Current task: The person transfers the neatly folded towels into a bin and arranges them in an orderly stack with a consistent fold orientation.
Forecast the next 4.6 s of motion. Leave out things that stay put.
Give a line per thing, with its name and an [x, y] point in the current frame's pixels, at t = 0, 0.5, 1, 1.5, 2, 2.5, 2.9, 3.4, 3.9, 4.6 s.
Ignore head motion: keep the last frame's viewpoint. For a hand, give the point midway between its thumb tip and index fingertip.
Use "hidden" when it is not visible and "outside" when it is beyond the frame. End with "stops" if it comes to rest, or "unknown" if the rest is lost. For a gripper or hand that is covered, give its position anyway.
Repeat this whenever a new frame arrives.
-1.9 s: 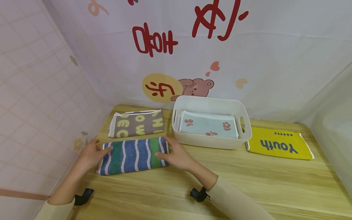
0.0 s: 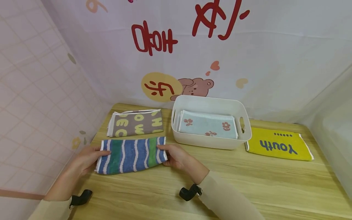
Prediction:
blue and green striped towel: [131, 155] [130, 154] [128, 151] [129, 145] [140, 135] [155, 127] [170, 120] [186, 112] [198, 109] [211, 110]
left hand: [110, 153] [107, 150] [102, 146] [101, 137] [110, 126] [123, 116] [139, 109] [156, 99] [169, 96] [183, 100]
right hand: [155, 148] [156, 149] [157, 147] [160, 142] [173, 134] [190, 125] [204, 120] [220, 113] [231, 110] [240, 112]

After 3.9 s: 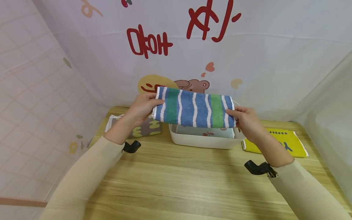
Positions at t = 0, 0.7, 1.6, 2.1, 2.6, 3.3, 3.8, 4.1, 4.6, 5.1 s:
blue and green striped towel: [194, 109] [207, 111] [207, 118] [206, 121] [205, 123] stops
left hand: [165, 98] [179, 101] [180, 112] [178, 111] [182, 112] [183, 115] [182, 113] [183, 107] [171, 100] [143, 108]
right hand: [226, 110] [236, 112] [235, 116] [233, 120] [233, 123] [233, 125] [232, 125] [233, 112] [229, 105] [205, 111]

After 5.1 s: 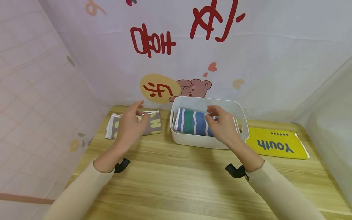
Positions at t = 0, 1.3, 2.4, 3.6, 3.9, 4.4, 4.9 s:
grey towel with yellow letters: [136, 124] [136, 124] [134, 124] [133, 131] [132, 136] [131, 143] [132, 146]
left hand: [146, 107] [110, 116] [109, 126] [109, 134] [107, 137] [106, 143] [105, 142]
right hand: [207, 111] [150, 126] [151, 123] [156, 136] [156, 144] [157, 152] [157, 150]

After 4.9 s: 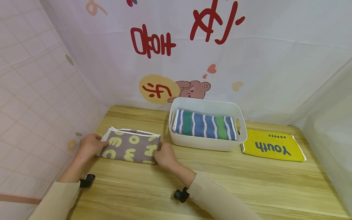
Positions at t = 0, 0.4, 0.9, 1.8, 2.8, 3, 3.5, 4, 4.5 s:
grey towel with yellow letters: [130, 146] [129, 146] [128, 146] [125, 145] [133, 132] [138, 128] [155, 121] [172, 116] [187, 110]
left hand: [103, 142] [104, 140] [106, 141] [106, 140] [112, 125] [115, 121] [130, 114] [146, 108] [161, 103]
right hand: [155, 151] [156, 144] [149, 147] [148, 147] [160, 133] [165, 129] [183, 120] [202, 116] [218, 113]

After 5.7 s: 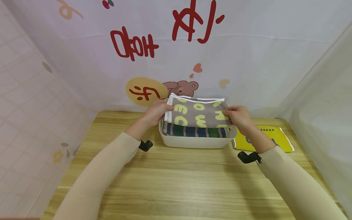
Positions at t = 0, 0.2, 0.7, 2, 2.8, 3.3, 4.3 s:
grey towel with yellow letters: [197, 112] [197, 114] [196, 118] [195, 123] stops
left hand: [175, 107] [175, 109] [171, 114] [174, 121] [183, 112] [198, 115] [251, 144]
right hand: [224, 110] [224, 111] [223, 117] [217, 122] [228, 108] [252, 110] [285, 126]

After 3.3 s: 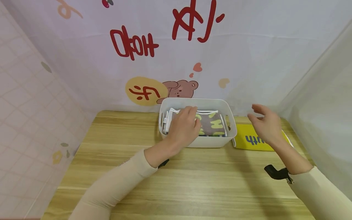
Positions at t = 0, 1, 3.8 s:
yellow Youth towel: [260, 138] [260, 138] [267, 151]
left hand: [198, 114] [252, 143] [243, 162]
right hand: [252, 109] [285, 125] unknown

